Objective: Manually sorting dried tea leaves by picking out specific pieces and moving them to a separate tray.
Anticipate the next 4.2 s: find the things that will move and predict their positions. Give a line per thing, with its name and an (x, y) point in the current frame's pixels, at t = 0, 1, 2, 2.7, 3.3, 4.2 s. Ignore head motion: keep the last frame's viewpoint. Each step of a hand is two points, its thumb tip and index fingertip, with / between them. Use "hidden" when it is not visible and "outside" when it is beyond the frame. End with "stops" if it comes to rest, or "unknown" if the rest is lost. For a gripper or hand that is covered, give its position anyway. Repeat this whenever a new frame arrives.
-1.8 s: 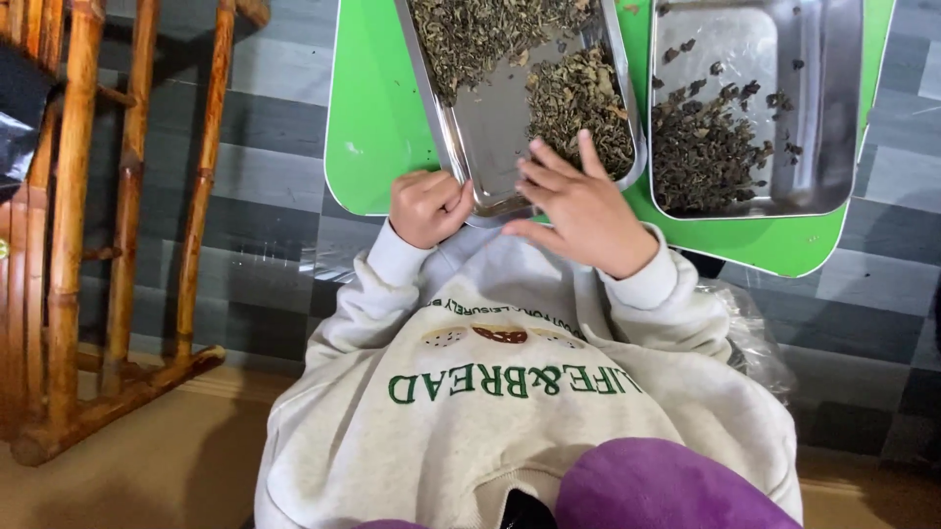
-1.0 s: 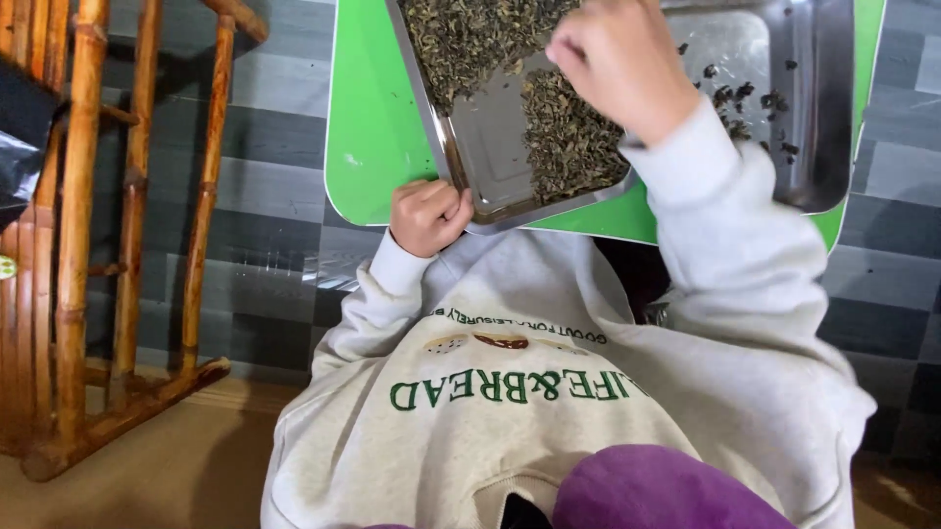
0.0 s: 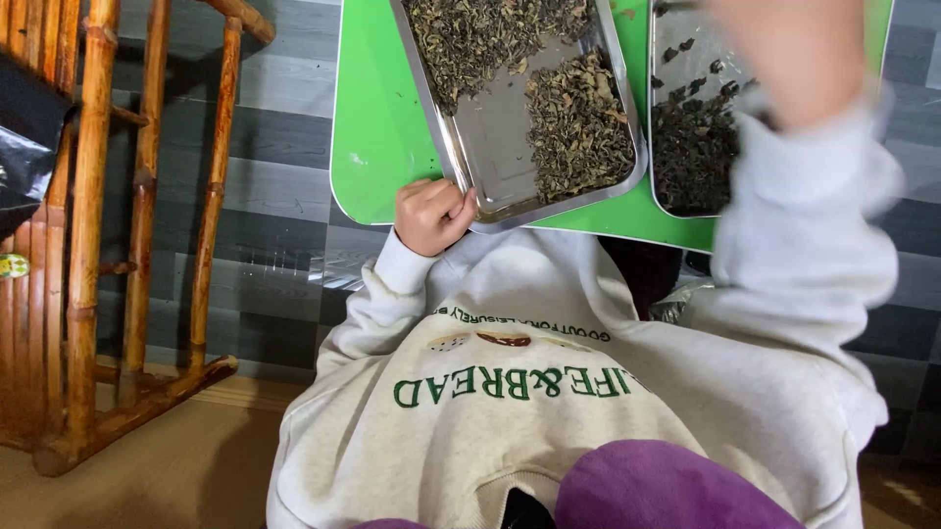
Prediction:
small bunch of dried tea leaves: hidden hidden (474, 1) (483, 149) stops
left hand: (475, 191)/(446, 221) (469, 73)/(472, 42) (485, 21)/outside (467, 152)/(495, 131) (462, 143)/(493, 128) (466, 135)/(489, 130)

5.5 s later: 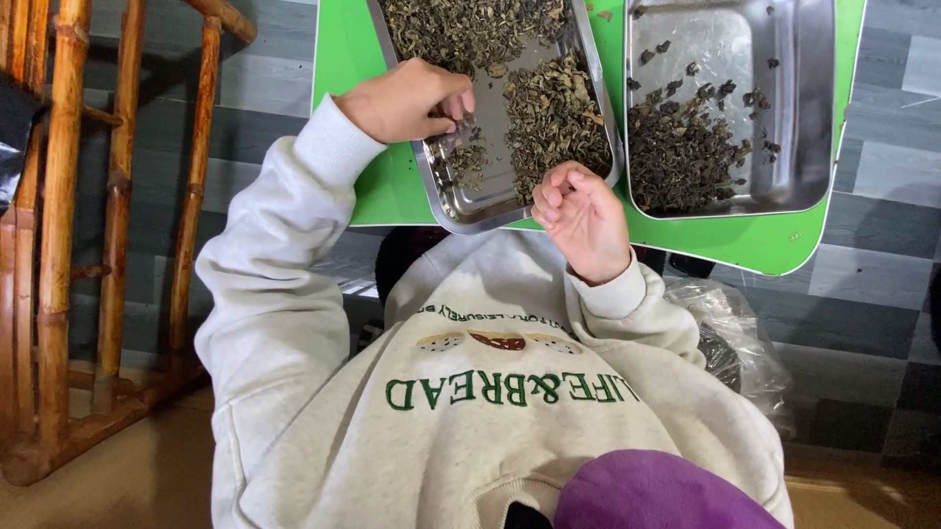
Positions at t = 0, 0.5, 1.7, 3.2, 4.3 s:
left hand: (449, 125)/(465, 114) (437, 122)/(449, 123) (500, 245)/(475, 237) (477, 145)/(474, 135) (535, 288)/(517, 282)
right hand: (568, 178)/(557, 187) (566, 181)/(555, 191) (593, 281)/(595, 299) (621, 233)/(616, 222) (518, 240)/(510, 259)

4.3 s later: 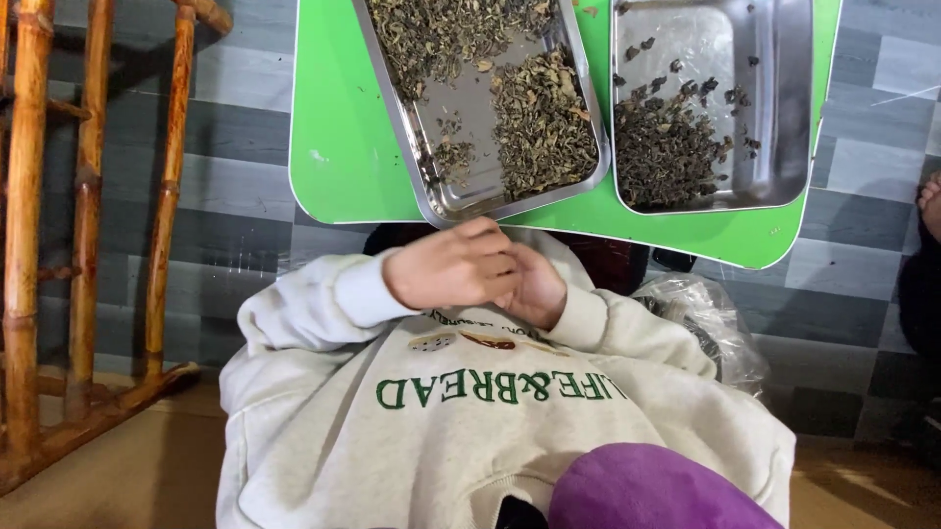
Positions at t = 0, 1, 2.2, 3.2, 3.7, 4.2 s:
left hand: (520, 285)/(502, 279) (434, 163)/(437, 154) (423, 147)/(425, 139) (451, 145)/(452, 131) (506, 191)/(525, 165) (445, 155)/(450, 158)
right hand: (503, 237)/(495, 257) (525, 176)/(522, 168) (460, 157)/(450, 146) (499, 144)/(491, 145) (505, 143)/(479, 124) (747, 131)/(712, 137)

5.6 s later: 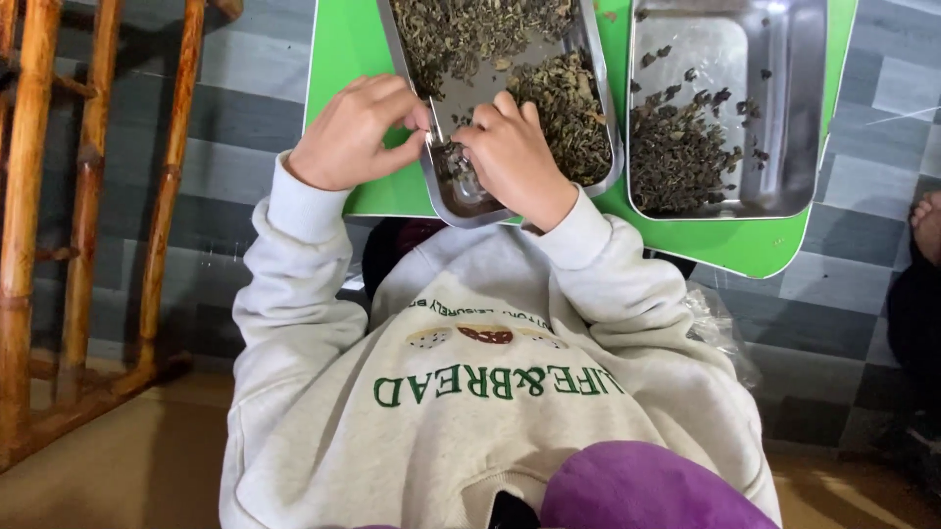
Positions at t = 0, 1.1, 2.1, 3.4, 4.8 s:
left hand: (421, 131)/(420, 130) (428, 145)/(430, 143) (457, 175)/(463, 165) (472, 229)/(471, 223) (453, 129)/(450, 137)
right hand: (467, 146)/(459, 141) (514, 143)/(516, 142) (723, 131)/(706, 132) (524, 238)/(489, 236) (662, 199)/(645, 207)

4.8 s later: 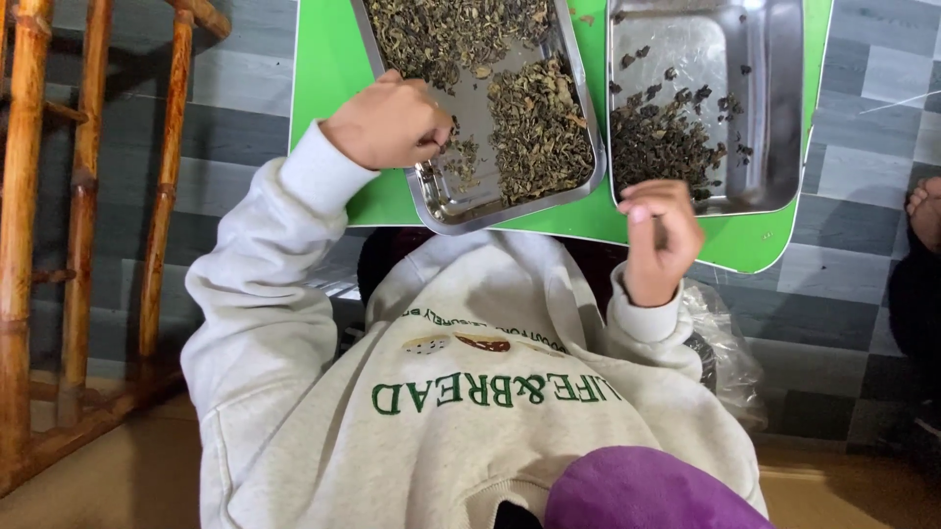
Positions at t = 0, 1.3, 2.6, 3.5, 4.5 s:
left hand: (433, 139)/(431, 147) (421, 126)/(419, 131) unknown
right hand: (638, 201)/(622, 210) (536, 255)/(535, 254) (452, 233)/(462, 155) (418, 236)/(447, 150) (435, 256)/(456, 198)

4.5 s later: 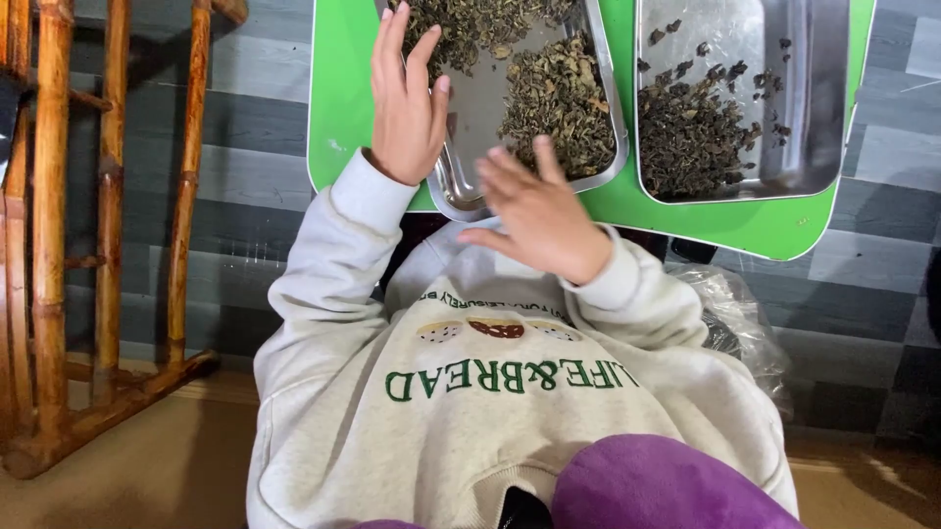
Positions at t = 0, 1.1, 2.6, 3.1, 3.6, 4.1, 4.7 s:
small bunch of dried tea leaves: hidden hidden hidden (491, 14) (471, 138) (457, 141) (462, 150)
right hand: (457, 243)/(479, 183) (469, 244)/(490, 196) (514, 233)/(511, 219) (516, 230)/(514, 219) (519, 222)/(517, 213) (513, 189)/(514, 181) (477, 143)/(483, 145)

